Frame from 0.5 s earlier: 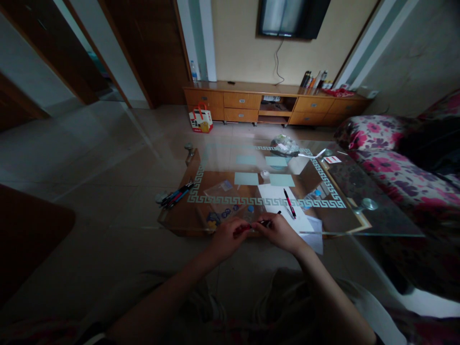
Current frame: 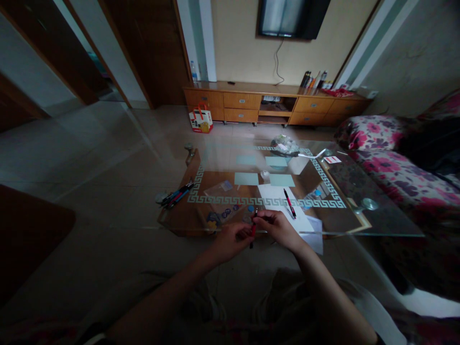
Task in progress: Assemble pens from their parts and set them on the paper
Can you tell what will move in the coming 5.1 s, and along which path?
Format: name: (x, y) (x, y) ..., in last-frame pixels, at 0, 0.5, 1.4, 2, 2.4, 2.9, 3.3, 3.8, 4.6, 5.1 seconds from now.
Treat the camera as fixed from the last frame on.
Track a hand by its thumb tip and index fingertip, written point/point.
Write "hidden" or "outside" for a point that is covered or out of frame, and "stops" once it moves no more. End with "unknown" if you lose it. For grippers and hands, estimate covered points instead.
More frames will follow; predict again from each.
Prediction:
red and black pen: (253, 230) (249, 225) (247, 222) (248, 222) (248, 222) (237, 216) (236, 220) (237, 222) (244, 229) (245, 229)
small dark pen tip: hidden hidden hidden (274, 214) (274, 214) (253, 218) (250, 222) (253, 213) (258, 210) (257, 210)
left hand: (254, 240)/(256, 232) (252, 234)/(253, 231) (250, 231)/(250, 225) (251, 231)/(252, 226) (251, 231)/(252, 227) (243, 222)/(244, 223) (249, 225)/(249, 223) (249, 228)/(247, 229) (253, 242)/(251, 243) (253, 244)/(251, 245)
right hand: (256, 219)/(256, 225) (271, 211)/(270, 200) (278, 217)/(274, 209) (276, 216)/(272, 212) (276, 214)/(271, 213) (254, 222)/(253, 218) (253, 226)/(252, 222) (259, 213)/(255, 210) (261, 210)/(262, 209) (260, 212)/(262, 204)

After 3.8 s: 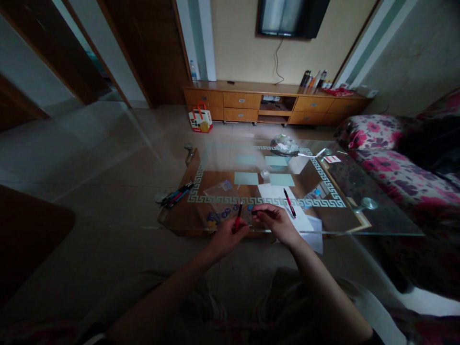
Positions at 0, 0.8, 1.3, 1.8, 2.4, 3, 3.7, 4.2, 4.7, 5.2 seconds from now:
red and black pen: (237, 221) (244, 228) (244, 228) (244, 230) (243, 229) (242, 228) (243, 231) (244, 233) stops
left hand: (249, 228)/(247, 228) (253, 242)/(251, 242) (253, 243)/(251, 244) (253, 244)/(251, 245) (252, 241)/(248, 242) (251, 240)/(248, 240) (245, 240)/(243, 241) stops
right hand: (259, 213)/(255, 210) (261, 210)/(262, 209) (260, 212)/(262, 203) (257, 217)/(257, 206) (251, 225)/(250, 215) (253, 224)/(250, 215) (252, 231)/(249, 231) (251, 232)/(249, 235) (250, 233)/(251, 240) (248, 235)/(252, 243)

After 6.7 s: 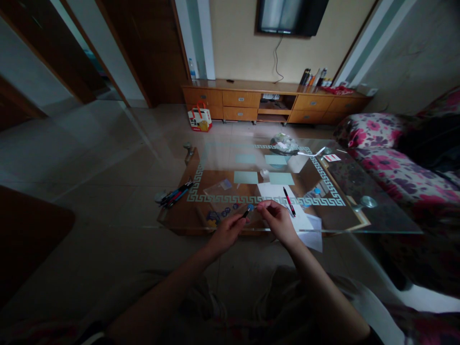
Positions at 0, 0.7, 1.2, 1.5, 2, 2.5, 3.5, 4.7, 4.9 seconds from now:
right hand: (260, 207)/(260, 209) (258, 210)/(257, 210) (256, 212)/(255, 212) (256, 214)/(255, 213) (257, 214)/(255, 213) (256, 215)/(255, 215) (258, 213)/(262, 224) (258, 215)/(258, 221) (257, 216)/(258, 223)

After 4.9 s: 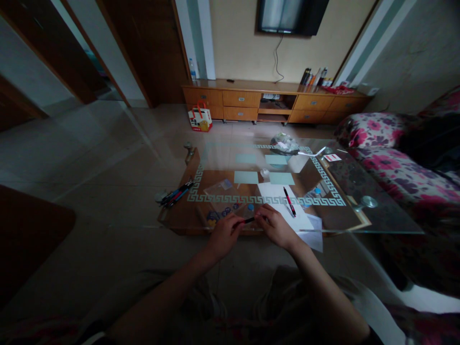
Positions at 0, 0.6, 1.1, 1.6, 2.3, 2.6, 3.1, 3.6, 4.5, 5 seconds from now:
red and black pen: (246, 221) (244, 222) (254, 220) (256, 221) (275, 202) (310, 201) (300, 202) (295, 204) stops
left hand: (243, 224)/(247, 224) (244, 226)/(244, 226) (248, 235)/(255, 218) (249, 242)/(261, 232) (253, 239)/(263, 220) (221, 208)/(224, 201) (191, 198)/(191, 192) (185, 196)/(187, 191) (180, 195)/(181, 189) (178, 196)/(180, 189)
right hand: (258, 215)/(258, 223) (257, 216)/(259, 226) (269, 203)/(268, 208) (265, 203)/(263, 209) (273, 202)/(270, 200) (309, 199)/(309, 197) (302, 204)/(299, 202) (297, 204)/(295, 203) stops

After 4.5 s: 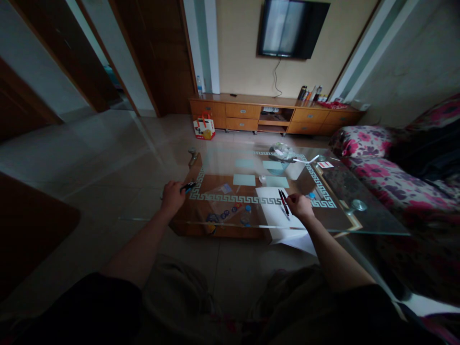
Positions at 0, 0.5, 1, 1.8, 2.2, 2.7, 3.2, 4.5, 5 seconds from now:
blue and black pen: (186, 187) (188, 188) (201, 183) (242, 204) (244, 207) (241, 203) (241, 205) stops
left hand: (184, 190)/(185, 185) (182, 191)/(184, 186) (199, 187)/(204, 182) (242, 208)/(242, 205) (243, 211)/(246, 205) (239, 206)/(241, 203) (240, 208)/(240, 207) stops
right hand: (288, 200)/(288, 200) (288, 199)/(287, 199) (277, 196)/(275, 194) (256, 199)/(254, 209) (255, 203)/(255, 214) (251, 201)/(251, 212) (251, 204)/(250, 214) (248, 209)/(249, 209) (254, 201)/(255, 214)

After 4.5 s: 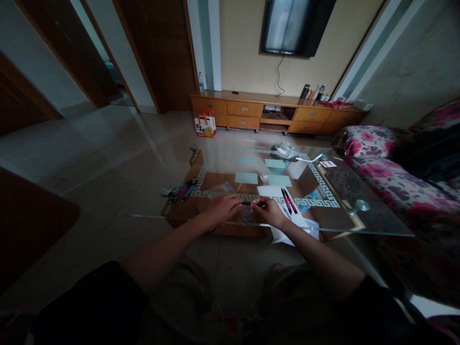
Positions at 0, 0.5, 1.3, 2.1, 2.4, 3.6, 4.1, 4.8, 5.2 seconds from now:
small silver pen tip: (252, 203) (255, 204) (255, 203) (256, 200) (267, 198) (271, 201) hidden hidden hidden
right hand: (252, 205)/(252, 206) (258, 198)/(258, 211) (255, 201)/(256, 209) (256, 200)/(256, 200) (269, 199)/(268, 198) (274, 203)/(270, 200) (254, 207)/(252, 205) (249, 213)/(250, 213) (250, 213)/(249, 212)

